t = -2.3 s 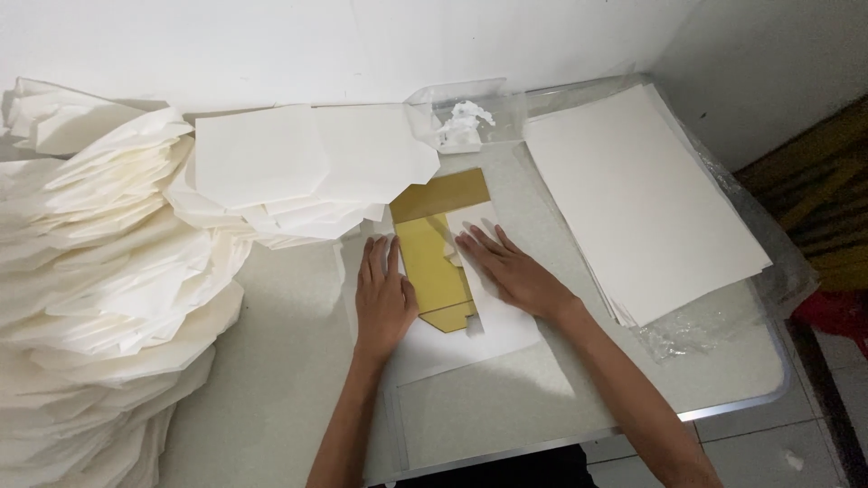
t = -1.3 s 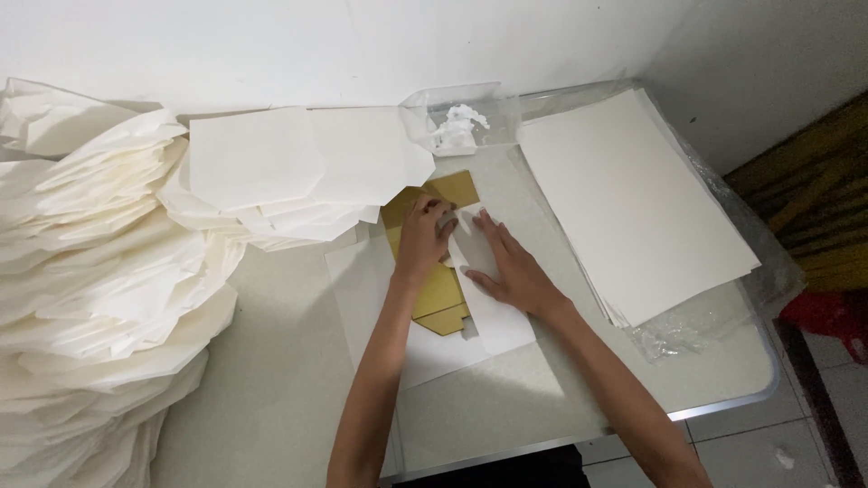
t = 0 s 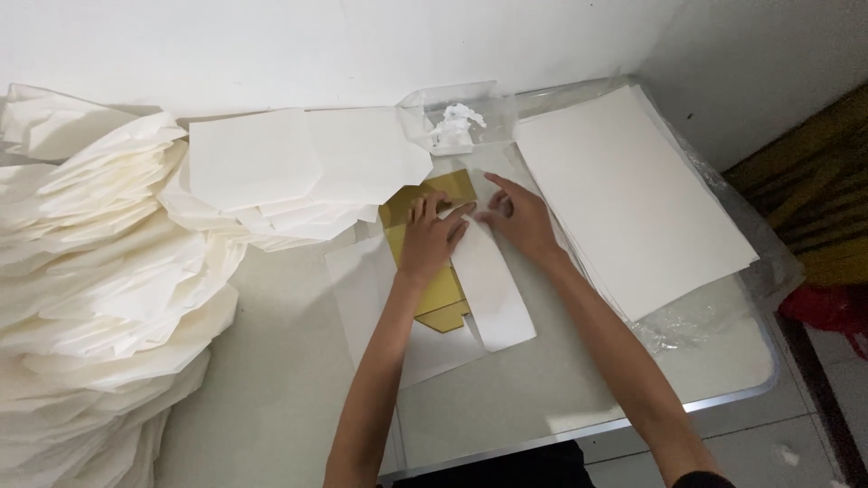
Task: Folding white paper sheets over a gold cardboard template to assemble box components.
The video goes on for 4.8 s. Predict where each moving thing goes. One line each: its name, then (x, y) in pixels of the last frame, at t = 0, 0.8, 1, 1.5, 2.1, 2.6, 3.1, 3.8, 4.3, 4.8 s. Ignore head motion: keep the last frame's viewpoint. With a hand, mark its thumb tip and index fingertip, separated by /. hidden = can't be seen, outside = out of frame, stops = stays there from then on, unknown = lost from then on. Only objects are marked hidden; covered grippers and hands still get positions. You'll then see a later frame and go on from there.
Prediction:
left hand: (466, 224)/(470, 208) (467, 223)/(469, 209) (467, 222)/(470, 208) (467, 223)/(471, 209) (468, 224)/(464, 203) (534, 295)/(498, 247) (593, 396)/(539, 325) (453, 267)/(434, 229) (452, 267)/(442, 232) (448, 263)/(441, 229)
right hand: (477, 219)/(486, 175) (498, 284)/(510, 209) (508, 302)/(518, 227) (531, 346)/(527, 264) (469, 209)/(475, 164) (473, 208)/(471, 167) (473, 211)/(468, 168) (471, 221)/(479, 186) (473, 200)/(501, 161) (485, 251)/(497, 185)

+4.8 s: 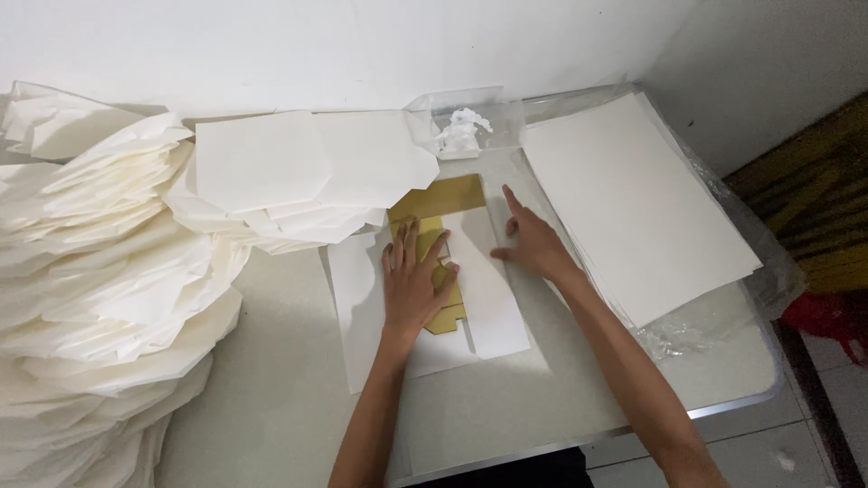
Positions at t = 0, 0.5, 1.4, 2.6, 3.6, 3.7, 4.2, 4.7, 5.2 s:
white paper sheet: (472, 283) (471, 284) (474, 286) (484, 297) stops
left hand: (456, 268)/(449, 234) (454, 266)/(454, 235) (474, 238)/(482, 222) (482, 286)/(464, 246) (480, 285)/(463, 246) (480, 284)/(461, 248) (481, 282)/(450, 241) (472, 277)/(449, 238) (473, 278)/(447, 239)
right hand: (493, 256)/(505, 191) (477, 222)/(512, 153) (497, 295)/(509, 210) (446, 191)/(453, 157) (454, 154)/(449, 131) (462, 167)/(457, 147) (470, 236)/(458, 227) (473, 241)/(461, 231) (475, 240)/(456, 221)

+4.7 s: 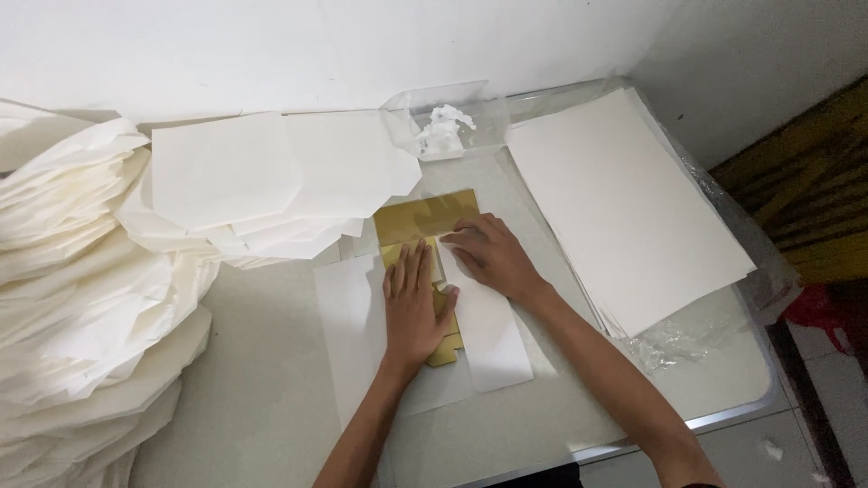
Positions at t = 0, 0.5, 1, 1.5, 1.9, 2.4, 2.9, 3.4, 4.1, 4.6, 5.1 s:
right hand: (457, 250)/(444, 240) (459, 249)/(438, 230) (474, 249)/(437, 227) (477, 247)/(442, 247) (479, 243)/(442, 241) (478, 250)/(442, 255) (474, 248)/(441, 240) (471, 256)/(434, 236) (474, 256)/(445, 267) (481, 250)/(447, 254) (478, 248)/(449, 261)

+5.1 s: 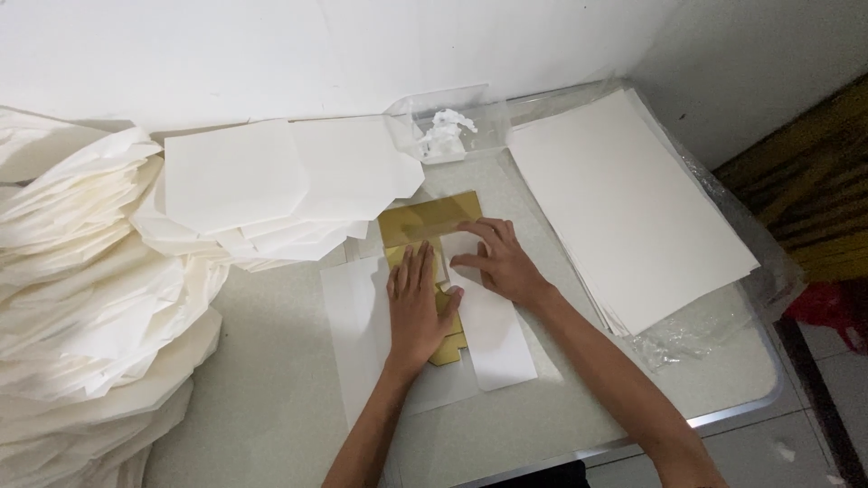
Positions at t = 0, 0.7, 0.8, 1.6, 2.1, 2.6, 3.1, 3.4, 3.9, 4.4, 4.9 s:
left hand: (461, 288)/(432, 249) (461, 289)/(432, 248) (461, 289)/(432, 248) (459, 290)/(453, 258) (471, 309)/(450, 254) (429, 295)/(450, 254) stops
right hand: (480, 248)/(452, 261) (482, 249)/(445, 235) (477, 260)/(440, 243) (485, 252)/(462, 254) (472, 291)/(449, 276) (477, 286)/(457, 274) (476, 292)/(465, 298) (472, 285)/(451, 276) (501, 264)/(482, 273) (479, 280)/(455, 286) (480, 279)/(458, 288)

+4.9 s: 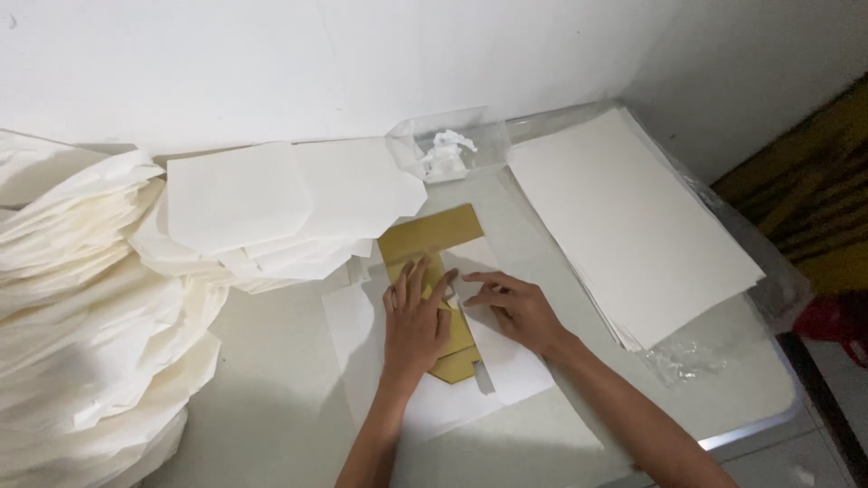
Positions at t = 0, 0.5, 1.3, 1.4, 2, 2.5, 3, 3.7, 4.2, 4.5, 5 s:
right hand: (486, 296)/(464, 305) (465, 228)/(457, 202) (441, 184)/(436, 157) (459, 185)/(447, 146) (488, 315)/(465, 309) (493, 315)/(467, 317) (496, 317)/(466, 318) (492, 323)/(465, 330) (495, 319)/(472, 333) (494, 334)/(479, 356) (493, 323)/(474, 333)

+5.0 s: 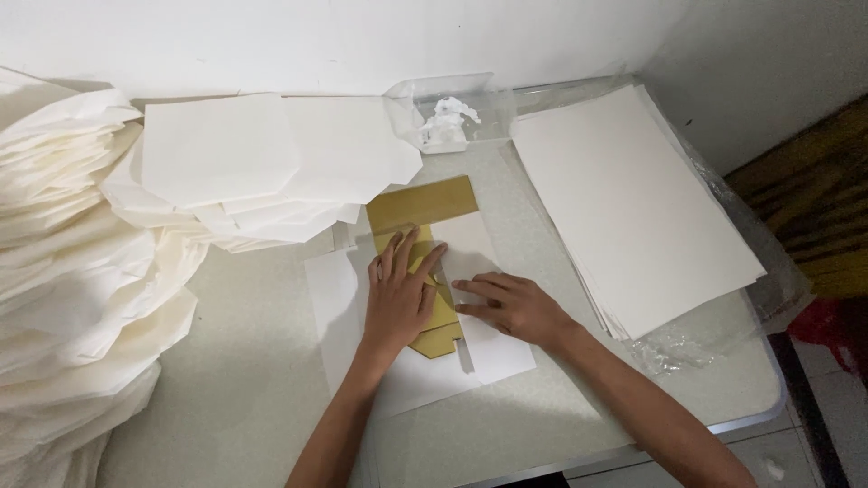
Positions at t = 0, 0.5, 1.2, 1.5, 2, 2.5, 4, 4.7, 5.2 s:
right hand: (480, 301)/(459, 310) (482, 296)/(446, 296) (492, 297)/(461, 286) (487, 298)/(448, 297) (496, 279)/(467, 271) (488, 292)/(462, 287) (485, 320)/(468, 346) (488, 234)/(470, 219) (411, 167)/(425, 136)

